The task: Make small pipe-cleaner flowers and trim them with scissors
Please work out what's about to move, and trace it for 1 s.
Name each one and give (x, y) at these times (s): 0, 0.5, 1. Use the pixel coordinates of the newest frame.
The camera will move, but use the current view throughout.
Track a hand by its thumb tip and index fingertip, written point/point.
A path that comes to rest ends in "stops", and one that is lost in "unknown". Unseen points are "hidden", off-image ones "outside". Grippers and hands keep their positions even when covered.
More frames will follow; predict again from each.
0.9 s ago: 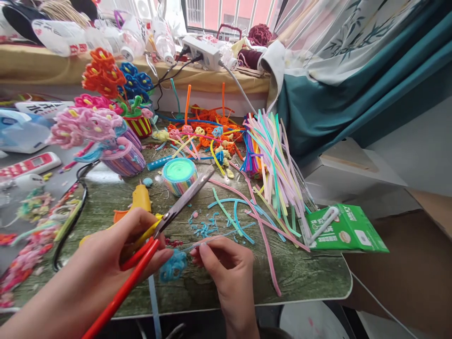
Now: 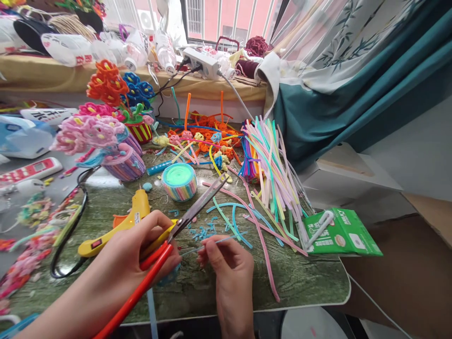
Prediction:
red and yellow handled scissors: (174, 233) (160, 236) (152, 243)
light blue pipe-cleaner flower with stem: (169, 274) (150, 279) (143, 298)
left hand: (180, 250)/(168, 250) (161, 256)/(151, 251) (169, 271)/(153, 264)
right hand: (204, 238)/(198, 246) (192, 243)/(194, 238) (201, 251)/(207, 250)

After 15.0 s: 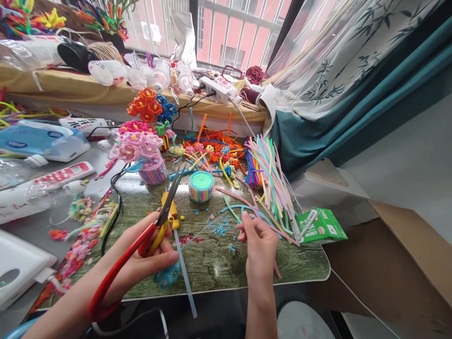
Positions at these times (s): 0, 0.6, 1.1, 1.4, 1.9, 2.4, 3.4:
red and yellow handled scissors: (160, 223) (175, 219) (168, 213) (173, 217) (154, 211) (158, 218) (155, 196)
light blue pipe-cleaner flower with stem: (168, 274) (187, 275) (182, 269) (186, 270) (188, 246) (190, 218) (187, 204)
left hand: (187, 248)/(169, 239) (203, 254)/(183, 252) (198, 248)/(175, 255) (201, 250)/(181, 256) (189, 230)/(176, 232) (199, 225)/(179, 225) (195, 216)/(170, 206)
right hand: (239, 211)/(237, 230) (198, 237)/(200, 241) (245, 215)/(237, 234) (203, 235)/(197, 237) (215, 231)/(210, 235) (200, 239)/(205, 240) (241, 264)/(230, 281)

